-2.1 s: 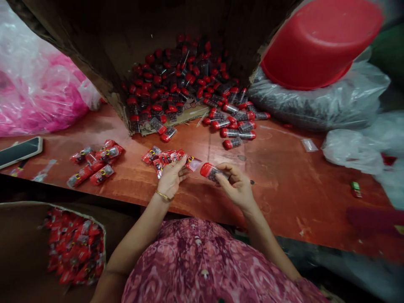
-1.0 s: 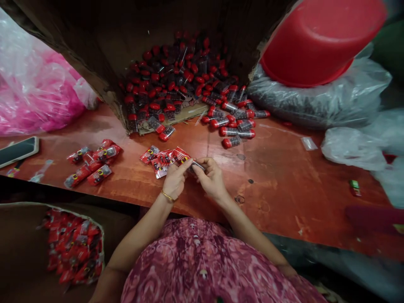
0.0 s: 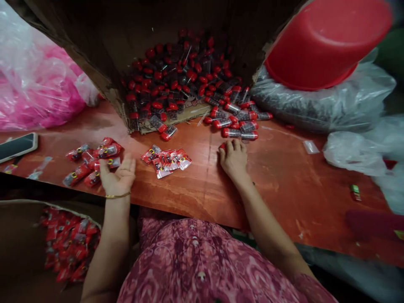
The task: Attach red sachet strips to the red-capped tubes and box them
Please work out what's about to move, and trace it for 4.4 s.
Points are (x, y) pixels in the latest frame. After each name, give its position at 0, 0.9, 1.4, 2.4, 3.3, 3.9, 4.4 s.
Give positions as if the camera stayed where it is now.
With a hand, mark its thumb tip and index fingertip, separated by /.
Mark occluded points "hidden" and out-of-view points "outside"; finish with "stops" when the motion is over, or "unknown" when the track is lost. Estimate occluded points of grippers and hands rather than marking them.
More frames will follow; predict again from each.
red-capped tube: (227, 146) (223, 156) (223, 156) (211, 178) (204, 183) (207, 176) (202, 172)
red printed sachet sleeve: hidden (192, 156) (198, 162) (198, 165) (192, 170) (195, 164) (193, 163)
left hand: (105, 157)/(122, 155) (192, 160)/(191, 153) (199, 161)/(195, 167) (198, 157)/(193, 166) (195, 157)/(192, 169) (200, 162)/(198, 168) (201, 165)/(198, 168)
right hand: (220, 148)/(225, 142) (197, 157)/(193, 162) (199, 163)/(195, 173) (214, 179)/(213, 183) (207, 185)/(206, 188) (210, 178)/(206, 181) (205, 174)/(204, 180)

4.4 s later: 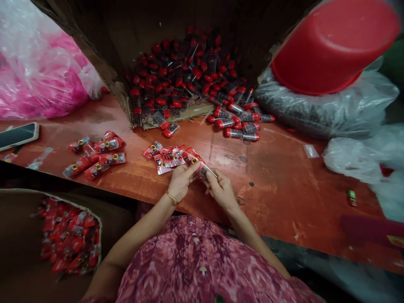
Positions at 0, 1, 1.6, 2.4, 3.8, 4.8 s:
red-capped tube: (203, 169) (195, 162) (176, 154) (129, 157) (128, 161) (128, 161)
red printed sachet sleeve: (194, 160) (191, 156) (174, 152) (129, 157) (128, 161) (128, 161)
red-capped tube: (171, 130) (171, 130) (171, 130) (197, 120) (217, 143) (216, 142)
left hand: (202, 162)/(198, 166) (199, 162)/(204, 170) (170, 152)/(173, 159) (132, 159)/(141, 164) (188, 151)/(185, 159) (194, 148)/(188, 157)
right hand: (206, 171)/(204, 178) (199, 168)/(193, 173) (172, 159)/(178, 166) (191, 128)/(186, 123) (196, 150)/(193, 158) (214, 140)/(208, 136)

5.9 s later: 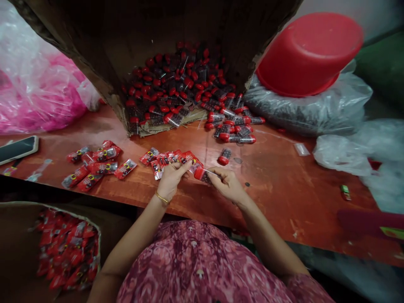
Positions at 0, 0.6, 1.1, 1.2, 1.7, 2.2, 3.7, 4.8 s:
red-capped tube: (206, 175) (196, 168) (189, 163) (186, 164) (182, 161) (128, 154) stops
red printed sachet sleeve: (192, 162) (186, 158) (184, 159) (181, 159) (185, 158) (128, 154) stops
red-capped tube: (224, 157) (224, 157) (224, 157) (224, 157) (224, 157) (224, 158) (232, 164) (216, 179)
left hand: (194, 160)/(189, 170) (197, 165)/(192, 163) (198, 165)/(195, 169) (193, 161)/(194, 167) (178, 158)/(180, 165) (151, 146)/(160, 151) (200, 155)/(196, 159) (202, 161)/(199, 166)
right hand: (206, 175)/(204, 180) (201, 168)/(196, 172) (198, 166)/(200, 169) (194, 166)/(197, 168) (175, 166)/(179, 169) (224, 156)/(221, 155) (227, 168)/(220, 157) (215, 181)/(212, 184)

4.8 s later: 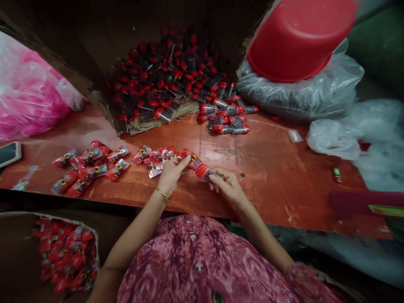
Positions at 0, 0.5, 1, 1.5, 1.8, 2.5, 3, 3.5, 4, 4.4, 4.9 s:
red-capped tube: (209, 173) (208, 174) (212, 175) (211, 171) (202, 167) (190, 163) (148, 150) (98, 156) stops
red printed sachet sleeve: (192, 160) (192, 159) (191, 161) (196, 164) (190, 161) (181, 158) (147, 150) (98, 156) stops
red printed sachet sleeve: hidden hidden hidden hidden hidden hidden hidden (173, 156) (177, 153) (188, 153) (187, 158)
red-capped tube: hidden hidden hidden hidden hidden hidden (222, 129) (227, 134) (227, 137) stops
left hand: (194, 156)/(192, 161) (194, 155)/(192, 164) (193, 153)/(192, 163) (199, 162)/(196, 163) (203, 164)/(199, 162) (195, 161)/(193, 162) (156, 148)/(159, 151) (174, 152)/(172, 149) (181, 157)/(181, 154) (183, 154)/(178, 148) (195, 155)/(190, 162)
right hand: (209, 175)/(207, 178) (213, 179)/(203, 170) (218, 178)/(206, 169) (216, 175)/(205, 166) (211, 174)/(203, 161) (195, 171)/(194, 164) (195, 144)/(196, 135) (207, 152)/(213, 141) (191, 159)/(190, 157) (194, 152)/(192, 159) (198, 155)/(194, 164)

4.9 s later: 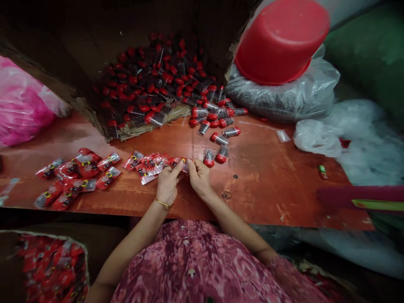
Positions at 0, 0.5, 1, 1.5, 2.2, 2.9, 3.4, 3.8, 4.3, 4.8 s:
red-capped tube: (209, 158) (207, 161) (201, 176) (195, 179) (195, 180) (195, 181) (191, 173) (182, 172) (177, 165) (164, 169)
red printed sachet sleeve: (179, 163) (177, 160) (180, 165) (182, 169) (181, 170) (181, 172) (179, 163) (173, 166) (172, 161) (161, 164)
left hand: (187, 161)/(183, 167) (179, 161)/(176, 166) (178, 160)/(178, 165) (181, 164)/(179, 172) unknown
right hand: (191, 160)/(187, 169) (207, 159)/(203, 156) (207, 182)/(199, 169) (199, 185)/(191, 174) (199, 188)/(193, 177) (199, 188)/(194, 177) (195, 182)/(191, 169) (189, 180)/(185, 169) (186, 175)/(186, 175) (167, 176)/(176, 181)

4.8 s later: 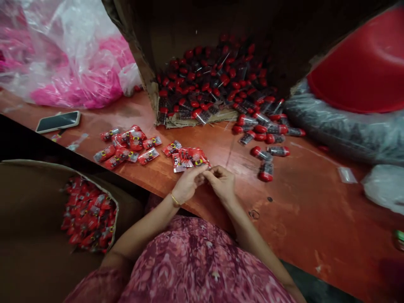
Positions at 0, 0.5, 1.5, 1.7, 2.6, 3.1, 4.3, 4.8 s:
red-capped tube: (201, 162) (134, 136) stops
red printed sachet sleeve: (199, 157) (134, 136) stops
red-capped tube: (266, 170) (264, 170) (262, 176) (262, 176) (262, 176) (251, 178) (238, 185) (239, 173)
red printed sachet sleeve: hidden (201, 165) (215, 155) (215, 155) (226, 158) (227, 161) (232, 167) (235, 162)
left hand: (207, 163)/(207, 169) (159, 133)/(166, 134) (213, 153)/(211, 147) (214, 154)/(209, 163) (235, 162)/(223, 167) (229, 159)/(223, 165) (239, 170)/(231, 173) (241, 180)/(232, 173)
right hand: (203, 170)/(208, 178) (258, 170)/(264, 163) (222, 158)/(219, 165) (224, 156)/(220, 167) (234, 163)/(228, 173) (258, 179)/(253, 175) (243, 191)/(241, 200) (244, 183)/(237, 188)

